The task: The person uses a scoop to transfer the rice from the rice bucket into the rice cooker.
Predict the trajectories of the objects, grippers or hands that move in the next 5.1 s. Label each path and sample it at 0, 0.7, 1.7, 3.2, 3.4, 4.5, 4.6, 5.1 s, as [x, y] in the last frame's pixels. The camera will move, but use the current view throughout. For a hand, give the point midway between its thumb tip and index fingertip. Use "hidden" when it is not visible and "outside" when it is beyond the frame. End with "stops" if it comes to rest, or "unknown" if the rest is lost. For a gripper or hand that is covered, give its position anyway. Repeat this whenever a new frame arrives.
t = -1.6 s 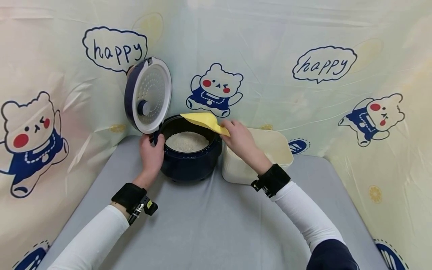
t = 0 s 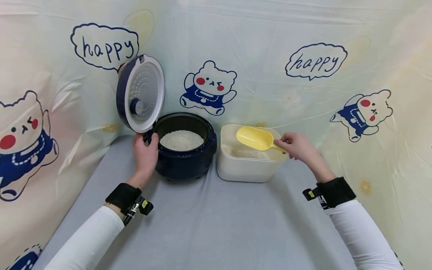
yellow plastic scoop: [259, 140] [271, 150] [267, 157] [255, 157] [256, 157] [252, 153] [250, 152] [250, 142]
right hand: [271, 145] [276, 142] [264, 154] [257, 156] [257, 156] [262, 152] [263, 151] [266, 147]

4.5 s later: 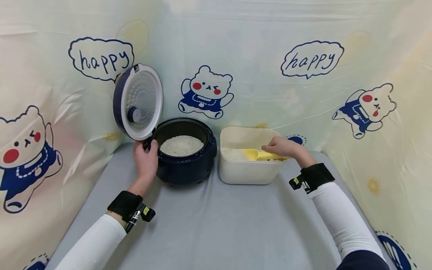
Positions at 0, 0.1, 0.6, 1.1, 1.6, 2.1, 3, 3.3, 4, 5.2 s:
yellow plastic scoop: [251, 154] [250, 154] [249, 144] [244, 139] [227, 134] [206, 126] [200, 126] [199, 120] [199, 122] [251, 144]
right hand: [262, 153] [263, 152] [266, 149] [260, 146] [240, 142] [219, 132] [214, 131] [212, 126] [209, 128] [262, 149]

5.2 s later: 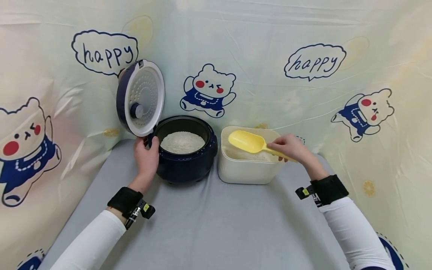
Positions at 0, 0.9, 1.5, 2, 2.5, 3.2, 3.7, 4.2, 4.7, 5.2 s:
yellow plastic scoop: [252, 143] [257, 154] [248, 154] [243, 154] [246, 151] [251, 146] [247, 133] [221, 129] [208, 131] [201, 129]
right hand: [263, 149] [262, 155] [254, 157] [250, 156] [253, 153] [265, 151] [261, 139] [235, 131] [220, 131] [211, 131]

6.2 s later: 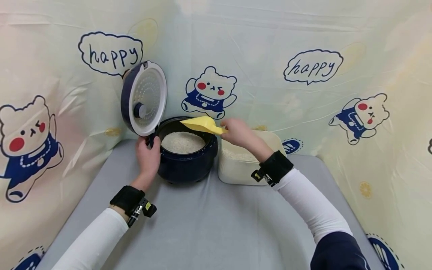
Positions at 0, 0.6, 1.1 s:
yellow plastic scoop: [205, 125] [211, 132] [233, 172]
right hand: [214, 132] [221, 145] [247, 183]

